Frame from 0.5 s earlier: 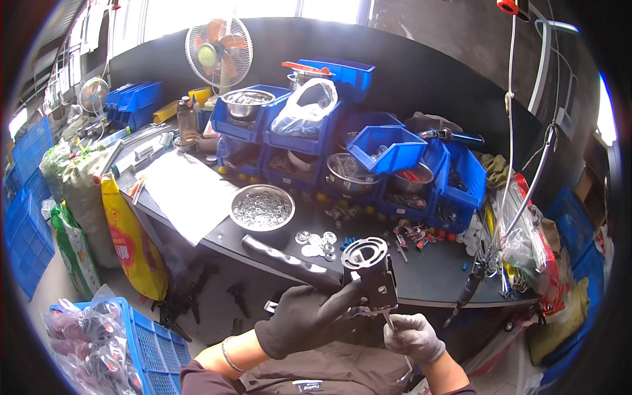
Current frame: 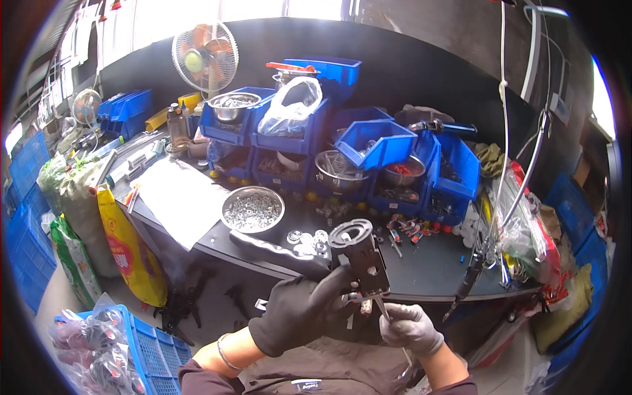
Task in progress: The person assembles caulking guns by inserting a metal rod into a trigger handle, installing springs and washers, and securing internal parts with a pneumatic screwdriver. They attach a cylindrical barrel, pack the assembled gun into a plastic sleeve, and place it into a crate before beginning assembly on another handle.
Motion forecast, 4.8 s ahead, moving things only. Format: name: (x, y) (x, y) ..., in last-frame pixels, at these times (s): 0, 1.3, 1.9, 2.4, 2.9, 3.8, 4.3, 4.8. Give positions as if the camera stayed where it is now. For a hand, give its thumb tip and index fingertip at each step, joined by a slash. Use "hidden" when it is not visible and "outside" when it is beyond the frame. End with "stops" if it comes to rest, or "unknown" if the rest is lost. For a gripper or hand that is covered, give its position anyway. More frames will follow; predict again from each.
black caulking gun trigger handle: (359, 265) (354, 314) (348, 314) (355, 308) stops
long coil spring: (394, 245) (394, 245) (394, 245) (381, 266) (362, 297) hidden hidden hidden
left hand: (353, 303)/(352, 264) (343, 350)/(341, 342) (345, 343)/(346, 340) (319, 333)/(327, 328) (311, 270)/(313, 263) (264, 231)/(262, 230) (249, 257)/(255, 250) (255, 213)/(257, 199)
right hand: (392, 325)/(378, 305) (349, 322)/(368, 288) (369, 297)/(377, 280) (378, 272)/(379, 267) (360, 303)/(363, 297) (397, 273)/(398, 265) (391, 283)/(392, 274) (385, 284)/(388, 272)

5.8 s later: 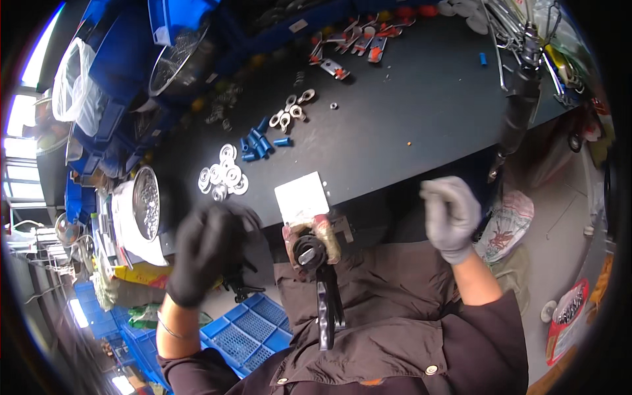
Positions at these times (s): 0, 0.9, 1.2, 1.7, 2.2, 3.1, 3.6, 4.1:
black caulking gun trigger handle: (315, 265) (313, 269) (308, 273) (316, 262) (328, 302) (346, 301) (370, 276) (366, 276)
round metal end cap: hidden hidden hidden hidden (312, 253) (334, 248) (344, 229) (339, 229)
left hand: (217, 205)/(236, 215) (275, 254)/(277, 246) (274, 269)/(262, 235) (329, 264)/(304, 223) (337, 274)/(295, 223) (354, 265)/(325, 218) (364, 254)/(330, 205) (361, 258)/(329, 204)
right hand: (427, 193)/(426, 188) (423, 233)/(423, 234) (440, 253)/(442, 254) (505, 224)/(511, 221) (311, 240)/(305, 226) outside outside outside

